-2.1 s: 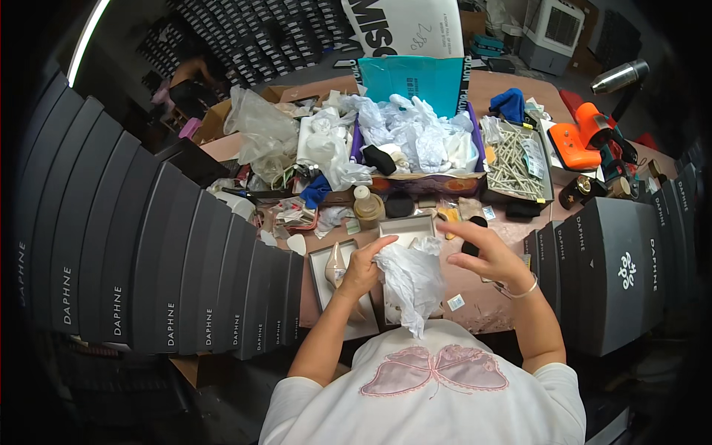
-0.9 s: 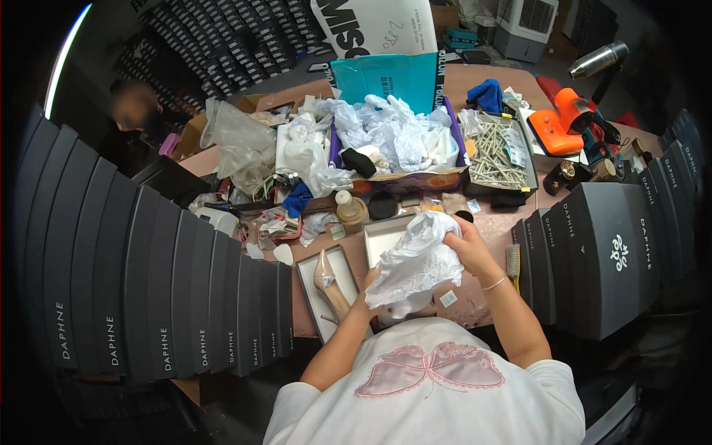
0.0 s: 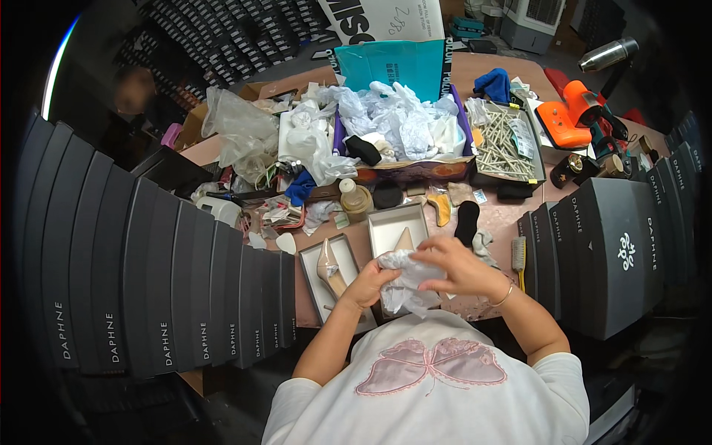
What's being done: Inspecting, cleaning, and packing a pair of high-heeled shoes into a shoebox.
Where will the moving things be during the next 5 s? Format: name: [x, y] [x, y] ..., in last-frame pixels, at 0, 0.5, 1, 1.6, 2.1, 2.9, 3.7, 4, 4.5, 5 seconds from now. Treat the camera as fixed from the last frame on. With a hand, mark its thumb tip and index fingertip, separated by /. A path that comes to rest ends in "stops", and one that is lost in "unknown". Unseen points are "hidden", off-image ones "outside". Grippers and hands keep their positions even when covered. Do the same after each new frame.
crumpled white tissue paper: [408, 280] [413, 272] [413, 281] [435, 303] [447, 295] [407, 270] [410, 262] [398, 261] [397, 257] hidden
beige high-heeled shoe: [404, 240] [404, 240] [404, 240] [404, 240] [415, 259] [405, 289] [402, 268] [386, 258] [368, 257] [350, 283]
left hand: [400, 272]/[406, 256] [407, 282]/[414, 269] [405, 286]/[410, 265] [419, 296]/[424, 282] [412, 280]/[398, 268] [408, 285]/[402, 267] [411, 292]/[393, 263] [349, 290]/[316, 284] [340, 308]/[328, 288] [358, 292]/[351, 267]
right hand: [426, 285]/[412, 252] [428, 266]/[413, 246] [422, 297]/[418, 283] [431, 313]/[431, 293] [446, 305]/[447, 282] [415, 276]/[409, 265] [406, 259]/[412, 224] [398, 258]/[404, 237] [419, 279]/[412, 274] [411, 275]/[396, 248]

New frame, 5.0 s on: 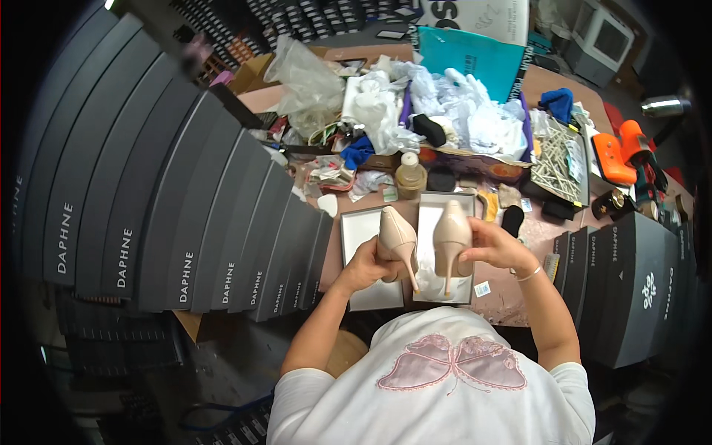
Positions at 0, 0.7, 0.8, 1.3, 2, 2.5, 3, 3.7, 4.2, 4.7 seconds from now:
beige high-heeled shoe: [451, 239] [469, 267] [468, 269] [458, 264] [425, 271] [436, 259] [435, 263] [433, 286] stops
beige high-heeled shoe: [397, 241] [426, 268] [425, 271] [406, 265] [395, 254] stops
yellow and beige cleaning cloth: [488, 205] [488, 205] [488, 205] [488, 205] [488, 205] [488, 205] [498, 205] [443, 256] [431, 244] [436, 236]
left hand: [402, 267]/[399, 241] [418, 242]/[429, 238] [418, 241]/[429, 240] [399, 240]/[406, 234] [417, 247]/[430, 256] [417, 241]/[434, 245] [426, 238]/[446, 243] [424, 251]/[452, 255] [426, 255]/[450, 258] [422, 250]/[448, 257]
right hand: [461, 261]/[451, 232] [473, 238]/[455, 236] [470, 236]/[453, 239] [460, 234]/[446, 234] [440, 254]/[434, 243] [502, 201]/[506, 197] [508, 201]/[498, 193] [447, 297]/[448, 292] [438, 282]/[443, 276] [447, 265]/[442, 239]

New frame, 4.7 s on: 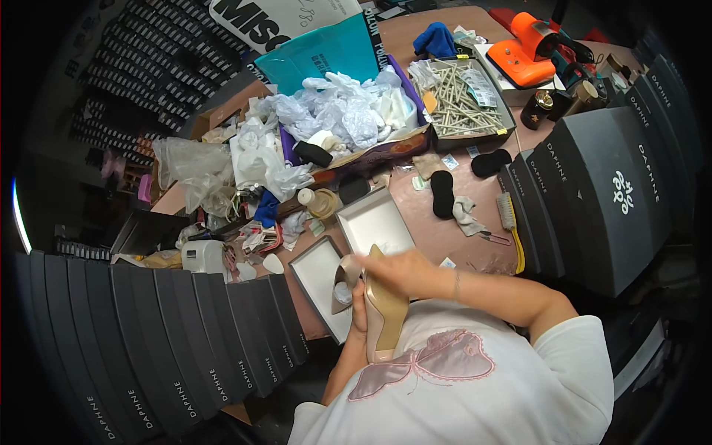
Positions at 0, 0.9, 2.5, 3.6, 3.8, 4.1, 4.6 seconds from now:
beige high-heeled shoe: [384, 306] [388, 304] [363, 241] stops
beige high-heeled shoe: [344, 286] [344, 286] [339, 275] [365, 301] [350, 290] [346, 281] [325, 270]
yellow and beige cleaning cloth: [354, 264] hidden [414, 232] [368, 244] [361, 245] [365, 232] [313, 198]
left hand: [353, 278]/[386, 266] [359, 279]/[397, 261] [327, 273]/[352, 265] [344, 299]/[371, 281] [329, 291]/[358, 272] [324, 281]/[357, 263] [303, 273]/[332, 251]
right hand: [378, 284]/[358, 266] [380, 230]/[369, 210] [405, 230]/[400, 219] [361, 295]/[341, 282] [362, 245]/[355, 237] [367, 231]/[359, 228] [328, 193]/[302, 188]

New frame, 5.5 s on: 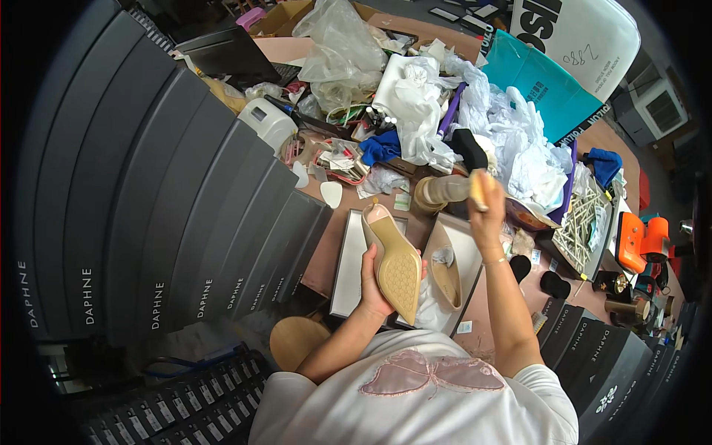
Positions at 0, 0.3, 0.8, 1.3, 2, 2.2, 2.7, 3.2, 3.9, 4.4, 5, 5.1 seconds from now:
beige high-heeled shoe: [393, 261] [399, 265] [394, 274] [408, 293] [404, 307] [408, 320] [400, 312] [402, 311] [399, 288] [391, 297] [399, 281] [389, 273]
yellow and beige cleaning cloth: [479, 190] [516, 212] [444, 223] [427, 302] [398, 342] [408, 293] [407, 290] [411, 280] [394, 344] [389, 275] [372, 330] [375, 340]
clear plastic bottle: [447, 190] [466, 196] [433, 192] stops
left hand: [369, 244]/[409, 246] [372, 249]/[415, 249] [374, 256]/[410, 256] [396, 274]/[426, 274] [398, 297]/[423, 298] [400, 299]/[425, 298] [390, 293]/[416, 293] [389, 292]/[419, 296] [386, 276]/[418, 283] [377, 277]/[406, 275] [381, 271]/[417, 284] [371, 253]/[410, 267]
right hand: [473, 195]/[482, 170] [506, 206]/[509, 200] [437, 236]/[438, 211] [427, 317]/[430, 302] [406, 351]/[408, 343] [414, 307]/[418, 300] [415, 313]/[418, 305] [422, 289]/[430, 289] [402, 352]/[410, 350] [397, 298]/[402, 289] [384, 338]/[387, 332] [384, 347]/[391, 342]

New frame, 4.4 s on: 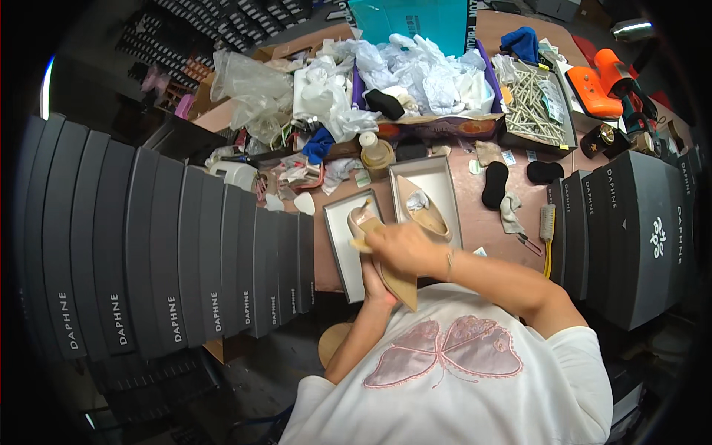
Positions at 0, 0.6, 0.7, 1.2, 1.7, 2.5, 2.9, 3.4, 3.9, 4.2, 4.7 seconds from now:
beige high-heeled shoe: [422, 208] [422, 208] [422, 208] [422, 208] [422, 208] [422, 208] [422, 208] [423, 208] [439, 185] [424, 207] [437, 264]
beige high-heeled shoe: [384, 257] [377, 237] [367, 236] [367, 226] [369, 231] [400, 236] [380, 235] [359, 221] stops
yellow and beige cleaning cloth: [360, 233] [370, 287] [377, 294] [455, 255] [453, 255] [406, 216] [427, 270] [479, 224] [505, 200] [498, 208] [418, 234]
left hand: [357, 243]/[386, 231] [354, 234]/[393, 231] [339, 224]/[380, 220] [329, 209]/[373, 201] [341, 225]/[384, 219] [383, 238]/[412, 233] [356, 235]/[392, 233] [424, 238]/[436, 212] [434, 210]/[440, 183] [392, 172]/[432, 175] [413, 231]/[445, 235]
right hand: [379, 250]/[378, 239] [384, 290]/[383, 282] [387, 298]/[391, 290] [442, 254]/[439, 253] [439, 252]/[438, 252] [411, 221]/[398, 207] [427, 268]/[417, 264] [485, 209]/[477, 205] [519, 184]/[510, 179] [508, 198]/[501, 193] [430, 243]/[429, 236]

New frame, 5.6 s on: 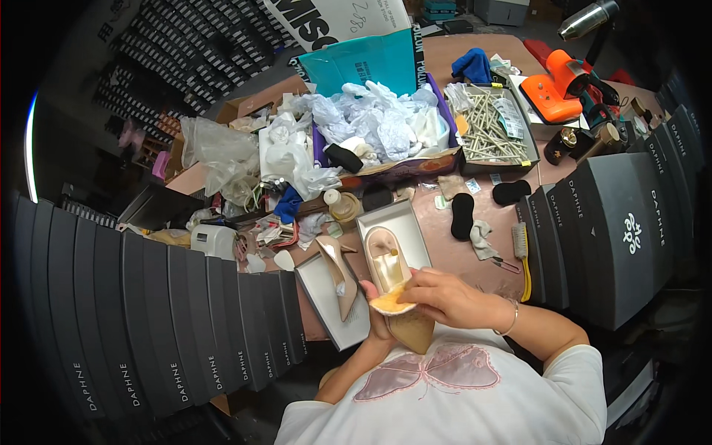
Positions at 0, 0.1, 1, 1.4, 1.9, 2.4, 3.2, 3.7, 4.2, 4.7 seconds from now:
crumpled white tissue paper: hidden hidden hidden [388, 257] [390, 270] [393, 255] [395, 255] [408, 261] [369, 269] [334, 275]
beige high-heeled shoe: [398, 289] [407, 292] [360, 271] [396, 274] [390, 288] [394, 266] [403, 265] [406, 276] [351, 285] [333, 276]
beige high-heeled shoe: [338, 275] [338, 275] [338, 275] [338, 275] [338, 275] [341, 266] [439, 254] [465, 249] [495, 262] [495, 262]
yellow and beige cleaning cloth: [393, 301] [381, 254] [436, 247] stops
white fabric shoe bag: [406, 295] [406, 295] [406, 295] [406, 295] [406, 295] [406, 295] [406, 295] [397, 289] [389, 284] [373, 292]
left hand: [355, 282]/[407, 267] [367, 279]/[409, 265] [335, 259]/[364, 241] [393, 303]/[381, 268] [387, 269]/[351, 246] [351, 263]/[318, 260] [403, 277]/[386, 272] [392, 290]/[394, 275] [344, 294]/[358, 288] [361, 290]/[363, 276]
right hand: [413, 300]/[399, 291] [401, 266]/[390, 253] [428, 265]/[415, 263] [424, 304]/[412, 267] [422, 322]/[404, 292] [409, 275]/[402, 260] [455, 286]/[463, 251] [481, 280]/[490, 250] [397, 304]/[395, 279] [383, 291]/[381, 275]

